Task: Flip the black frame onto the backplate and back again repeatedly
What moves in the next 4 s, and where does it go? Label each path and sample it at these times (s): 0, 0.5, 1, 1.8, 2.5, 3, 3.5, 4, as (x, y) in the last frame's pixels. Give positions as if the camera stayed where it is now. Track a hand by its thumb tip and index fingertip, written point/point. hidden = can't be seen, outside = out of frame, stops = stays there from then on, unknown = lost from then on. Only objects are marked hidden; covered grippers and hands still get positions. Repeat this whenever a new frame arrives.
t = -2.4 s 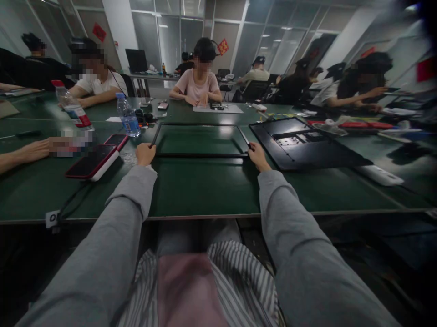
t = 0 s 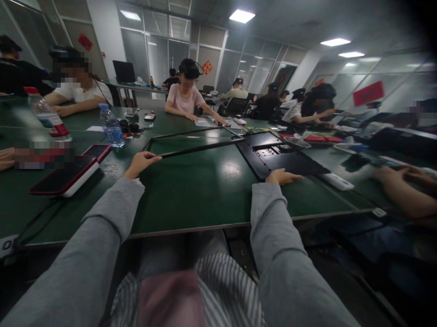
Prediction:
black rectangular bezel frame: (195, 139) (193, 124) (195, 133) (198, 145) (192, 147) (192, 149) (192, 153) (215, 148)
black monitor backplate: (274, 154) (258, 149) (203, 148) (198, 146) (192, 148) (192, 150) (192, 153) (215, 148)
right hand: (283, 173)/(306, 177) (248, 159)/(260, 148) (240, 153)/(241, 149) (236, 160)/(237, 152) (234, 159)/(235, 152) (232, 159)/(233, 153) (232, 158)/(234, 153) (247, 157)/(250, 151)

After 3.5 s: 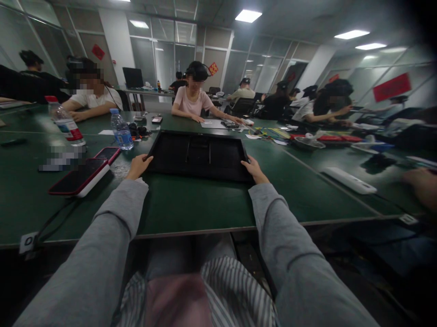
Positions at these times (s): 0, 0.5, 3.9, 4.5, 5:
black rectangular bezel frame: (199, 154) (222, 149) (195, 157) (198, 152) (200, 142)
black monitor backplate: (199, 154) (222, 149) (283, 155) (283, 155) (244, 153)
left hand: (152, 157)/(151, 157) (140, 156)/(140, 151) (170, 170)/(164, 166) (170, 166)/(166, 165) (170, 160)/(162, 160)
right hand: (239, 160)/(241, 154) (254, 158)/(258, 152) unknown

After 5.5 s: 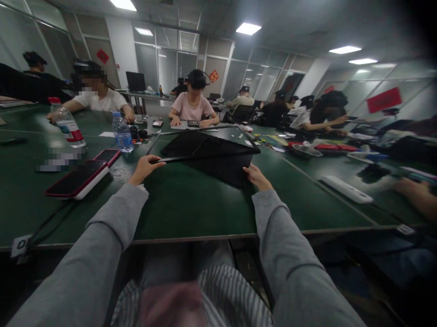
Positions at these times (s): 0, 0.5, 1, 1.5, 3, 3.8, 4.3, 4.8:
black rectangular bezel frame: (204, 144) (202, 154) (202, 153) (199, 155) (199, 156) (198, 156) (203, 156) (253, 151)
black monitor backplate: (210, 155) (202, 153) (202, 153) (199, 156) (199, 157) (198, 156) (203, 156) (253, 152)
left hand: (170, 160)/(162, 160) (169, 165)/(164, 162) (168, 166)/(164, 164) (169, 172)/(162, 169) (153, 158)/(151, 161) (152, 158)/(149, 161) (146, 157)/(145, 155) (142, 156)/(141, 153)

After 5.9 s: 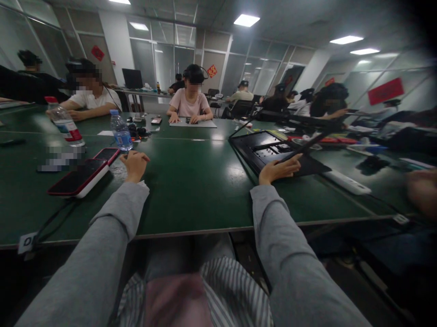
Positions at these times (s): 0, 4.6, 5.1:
black rectangular bezel frame: (283, 133) (216, 150) (203, 142)
black monitor backplate: (277, 153) hidden (204, 151)
left hand: (145, 159)/(152, 161) (167, 165)/(161, 164) (167, 164)/(161, 161)

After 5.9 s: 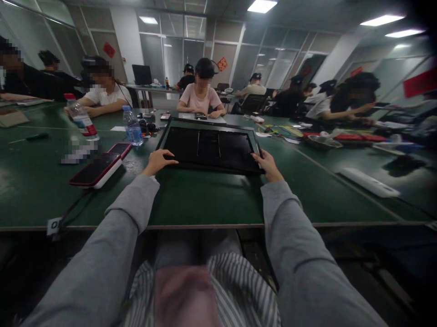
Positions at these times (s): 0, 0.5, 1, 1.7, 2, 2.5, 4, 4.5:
black rectangular bezel frame: (210, 144) (209, 148) (208, 149) (206, 150) (206, 149) (207, 150) (207, 152) (256, 146)
black monitor backplate: (210, 148) (209, 149) (208, 150) (206, 151) (206, 150) (207, 150) (206, 152) (256, 147)
left hand: (176, 162)/(172, 157) (179, 165)/(175, 162) (165, 155)/(164, 150) (160, 153)/(158, 152) (160, 153)/(158, 152) (162, 154)/(160, 153) (159, 152)/(158, 150) (140, 143)/(146, 149)
right hand: (255, 150)/(254, 149) (253, 157)/(254, 151) (251, 159)/(254, 153) (251, 157)/(251, 150) (250, 157)/(251, 150) (250, 160)/(251, 151) (250, 157)/(251, 150) (281, 162)/(296, 161)

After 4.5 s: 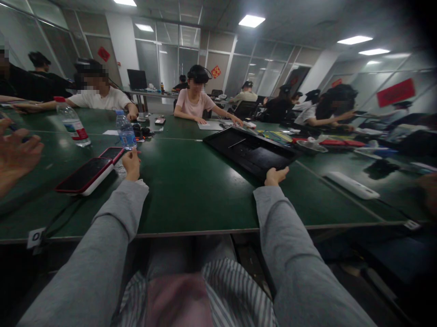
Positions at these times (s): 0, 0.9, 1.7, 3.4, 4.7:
black rectangular bezel frame: (249, 152) (282, 130) (193, 152) (200, 160) (199, 151)
black monitor backplate: (249, 153) (284, 158) stops
left hand: (134, 147)/(139, 154) (136, 158)/(143, 156) (151, 157)/(149, 156) (173, 174)/(166, 170) (171, 163)/(164, 159)
right hand: (272, 167)/(286, 166) (275, 159)/(290, 145) (239, 162)/(243, 155) (288, 171)/(314, 168) (252, 150)/(247, 154)

